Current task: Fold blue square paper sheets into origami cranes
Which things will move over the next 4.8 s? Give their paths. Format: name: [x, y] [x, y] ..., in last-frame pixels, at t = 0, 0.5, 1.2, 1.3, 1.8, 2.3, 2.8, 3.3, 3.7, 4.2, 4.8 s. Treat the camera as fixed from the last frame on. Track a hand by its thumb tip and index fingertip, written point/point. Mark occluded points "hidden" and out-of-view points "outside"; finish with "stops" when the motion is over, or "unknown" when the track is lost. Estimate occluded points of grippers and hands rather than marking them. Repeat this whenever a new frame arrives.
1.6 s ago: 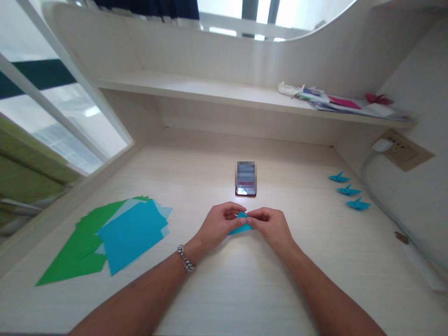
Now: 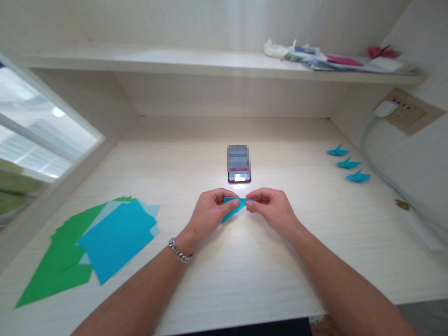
folded blue origami paper: [234, 207] [234, 207] [233, 209] [233, 210] [233, 211] [234, 211] [237, 211] [239, 212] [242, 214] [236, 206] [243, 213]
left hand: [242, 202]/[241, 201] [242, 202]/[242, 202] [243, 206]/[243, 205] [244, 206]/[243, 205] [245, 207]/[244, 207] [244, 206]/[244, 207] [239, 200]/[238, 204] [238, 200]/[239, 206] [239, 203]/[239, 207] [234, 195]/[234, 200] [237, 203]/[239, 196]
right hand: [247, 205]/[246, 200] [247, 203]/[248, 197] [246, 205]/[247, 200] [246, 205]/[247, 199] [246, 203]/[247, 209] [247, 203]/[248, 209] [248, 203]/[248, 209] [247, 205]/[246, 210] [251, 210]/[249, 214] [249, 201]/[249, 205] [253, 203]/[254, 208]

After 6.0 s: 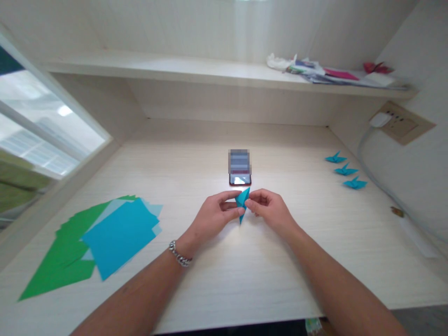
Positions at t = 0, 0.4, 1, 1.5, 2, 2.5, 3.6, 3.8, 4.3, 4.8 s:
folded blue origami paper: [242, 203] [248, 203] [247, 206] [249, 208] [249, 210] [248, 208] [239, 199] stops
left hand: [246, 211]/[246, 194] [247, 212]/[246, 194] [241, 199]/[245, 199] [242, 203]/[246, 198] [244, 204]/[247, 198] [242, 202]/[247, 197] [236, 193]/[238, 195] [233, 191]/[234, 192] [236, 196]/[231, 194] [239, 200]/[232, 197]

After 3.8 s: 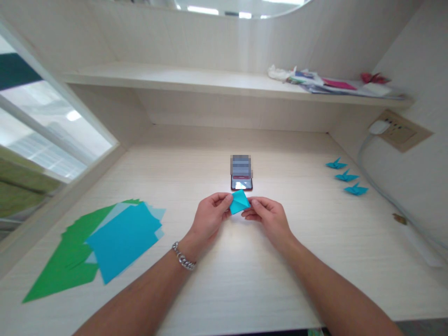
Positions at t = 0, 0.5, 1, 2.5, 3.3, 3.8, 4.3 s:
folded blue origami paper: [239, 203] [239, 201] [241, 204] [241, 214] [244, 208] [244, 209] [239, 202]
left hand: [235, 196]/[236, 197] [237, 201]/[233, 199] [240, 205]/[234, 202] [241, 206]/[243, 204] [241, 203]/[243, 204] [249, 217]/[248, 216] [245, 213]/[243, 212]
right hand: [252, 202]/[246, 200] [249, 204]/[247, 199] [249, 206]/[250, 201] [248, 210]/[245, 203] [250, 206]/[247, 200] [250, 204]/[250, 196] [247, 208]/[247, 205]

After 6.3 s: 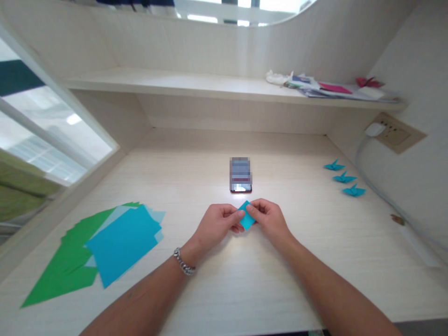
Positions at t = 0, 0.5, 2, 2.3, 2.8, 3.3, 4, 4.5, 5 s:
folded blue origami paper: [246, 216] [243, 211] [238, 216] [239, 211] stops
left hand: [246, 213]/[245, 222] [246, 212]/[244, 218] [240, 206]/[239, 209] [241, 206]/[239, 210] [240, 206]/[240, 208] stops
right hand: [247, 207]/[247, 210] [248, 206]/[248, 211] [243, 210]/[245, 216] [241, 213]/[244, 220] [239, 216]/[244, 224] [247, 206]/[246, 215] [248, 205]/[246, 211] stops

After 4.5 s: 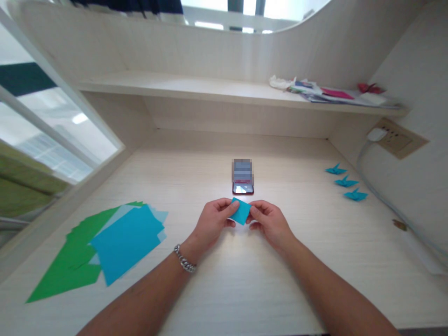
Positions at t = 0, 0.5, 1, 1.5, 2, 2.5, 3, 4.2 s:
folded blue origami paper: [241, 211] [241, 210] [242, 213] [244, 221] [242, 223] stops
left hand: [240, 204]/[242, 210] [241, 205]/[242, 207] [241, 209]/[241, 207] [242, 215]/[241, 212] [239, 217]/[239, 213] [241, 218]/[243, 216] [239, 214]/[242, 212] [240, 210]/[243, 209]
right hand: [251, 209]/[248, 208] [250, 207]/[247, 209] [249, 211]/[247, 211] [247, 216]/[243, 212] [246, 220]/[246, 214] [248, 215]/[245, 215] [246, 219]/[243, 215] [246, 220]/[247, 216]

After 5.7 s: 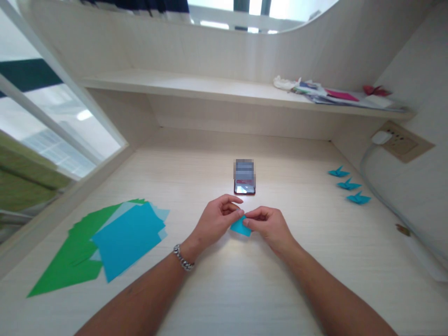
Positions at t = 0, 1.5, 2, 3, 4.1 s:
folded blue origami paper: [241, 226] [239, 225] [236, 220] [241, 210] [243, 218]
left hand: [243, 211]/[242, 203] [242, 211]/[234, 201] [240, 207]/[231, 198] [248, 217]/[243, 201] [249, 219]/[246, 218]
right hand: [244, 223]/[245, 218] [243, 220]/[246, 227] [244, 219]/[245, 227] [249, 211]/[250, 216] [249, 217]/[251, 217]

